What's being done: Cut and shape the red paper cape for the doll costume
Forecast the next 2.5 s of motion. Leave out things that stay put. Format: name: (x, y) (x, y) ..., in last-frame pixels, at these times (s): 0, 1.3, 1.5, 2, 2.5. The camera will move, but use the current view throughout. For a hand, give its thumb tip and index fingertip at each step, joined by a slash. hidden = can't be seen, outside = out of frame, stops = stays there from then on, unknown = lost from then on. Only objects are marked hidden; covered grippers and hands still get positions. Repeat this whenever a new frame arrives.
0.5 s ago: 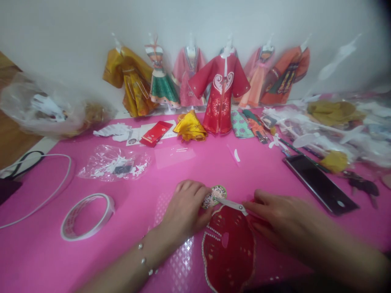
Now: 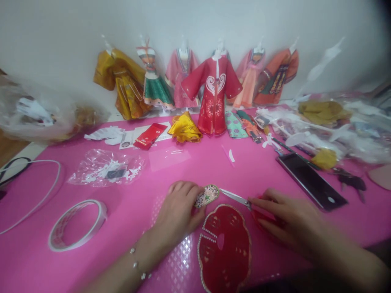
red-handled scissors: (250, 204) (257, 219) (256, 219) (261, 212) (246, 200)
left hand: (202, 205)/(206, 195) (227, 244)/(231, 229) (227, 245)/(229, 230) (227, 245)/(231, 229) (200, 197)/(206, 197)
right hand: (261, 214)/(251, 211) (271, 229)/(259, 227) (269, 228)/(260, 227) (272, 224)/(258, 212) (255, 209)/(244, 197)

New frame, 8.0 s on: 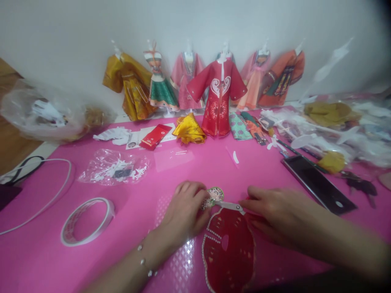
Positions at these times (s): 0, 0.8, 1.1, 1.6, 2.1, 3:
red-handled scissors: (243, 210) (242, 209) (242, 209) (253, 208) (264, 220) (263, 221)
left hand: (211, 207)/(213, 200) (208, 207)/(212, 200) (209, 207)/(212, 201) (205, 205)/(210, 199) (224, 234)/(234, 230) (223, 240)/(236, 231)
right hand: (254, 213)/(252, 219) (253, 212)/(250, 219) (253, 214)/(249, 221) (263, 216)/(256, 216) (280, 232)/(269, 233) (275, 232)/(269, 235)

